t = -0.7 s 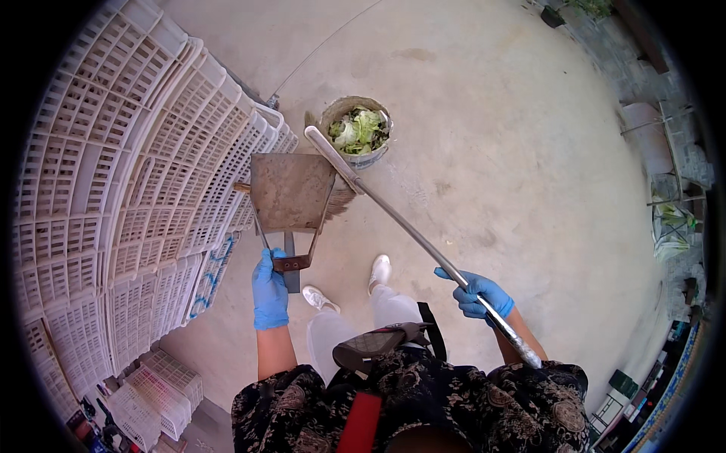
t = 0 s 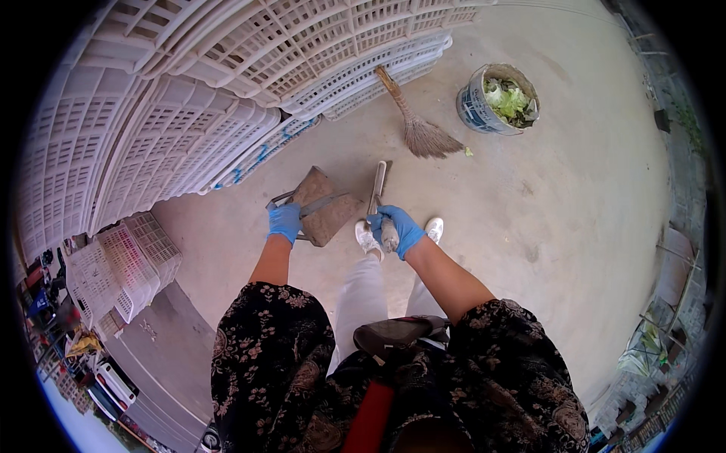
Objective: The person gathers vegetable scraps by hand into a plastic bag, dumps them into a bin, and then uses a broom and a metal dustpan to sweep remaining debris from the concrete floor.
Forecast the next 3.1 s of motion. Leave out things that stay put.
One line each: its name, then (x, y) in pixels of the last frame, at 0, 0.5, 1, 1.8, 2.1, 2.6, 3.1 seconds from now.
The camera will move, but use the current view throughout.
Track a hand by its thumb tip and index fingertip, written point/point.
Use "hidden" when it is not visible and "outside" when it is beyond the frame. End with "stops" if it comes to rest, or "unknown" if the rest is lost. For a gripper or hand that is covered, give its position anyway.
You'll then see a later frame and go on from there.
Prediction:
metal dustpan: (321, 207) (280, 215) (247, 359) (225, 388) (214, 376) (218, 350) (263, 250)
broom with long metal handle: (375, 193) (322, 209) (281, 306) (216, 367) (216, 364) (253, 319) (306, 225)
left hand: (295, 220)/(293, 217) (272, 259)/(267, 259) (263, 396)/(276, 392) (239, 405)/(249, 403) (227, 398)/(237, 394) (221, 370)/(230, 368) (241, 287)/(244, 296)
right hand: (374, 208)/(376, 215) (362, 233)/(354, 239) (360, 299)/(354, 306) (230, 362)/(230, 364) (224, 361)/(225, 360) (275, 312)/(271, 313) (326, 239)/(329, 242)

